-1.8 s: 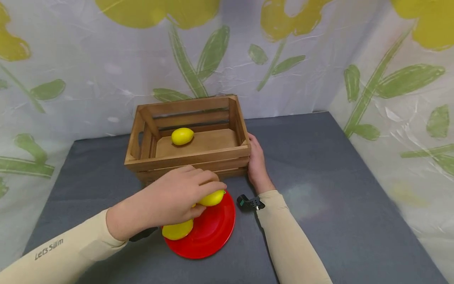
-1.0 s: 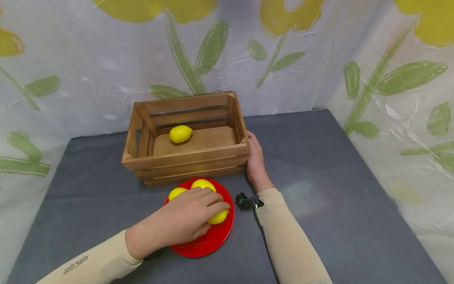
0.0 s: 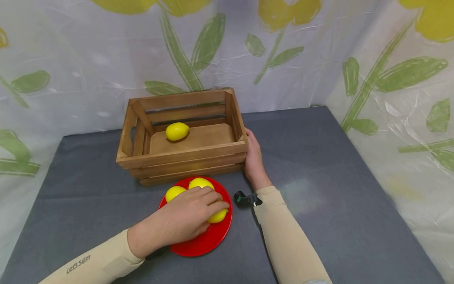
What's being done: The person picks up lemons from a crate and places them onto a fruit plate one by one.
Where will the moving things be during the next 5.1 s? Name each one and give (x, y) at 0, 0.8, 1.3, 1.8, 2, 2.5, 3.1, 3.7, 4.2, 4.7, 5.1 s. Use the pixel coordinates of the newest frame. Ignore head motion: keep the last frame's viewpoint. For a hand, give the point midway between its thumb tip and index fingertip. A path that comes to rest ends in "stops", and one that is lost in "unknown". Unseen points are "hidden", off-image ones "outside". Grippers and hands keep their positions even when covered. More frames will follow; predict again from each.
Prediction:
left hand: (215, 217) (217, 218) (204, 178) (189, 127) (188, 123) (185, 121) (185, 127) (181, 132) (180, 133) (180, 136) (177, 137)

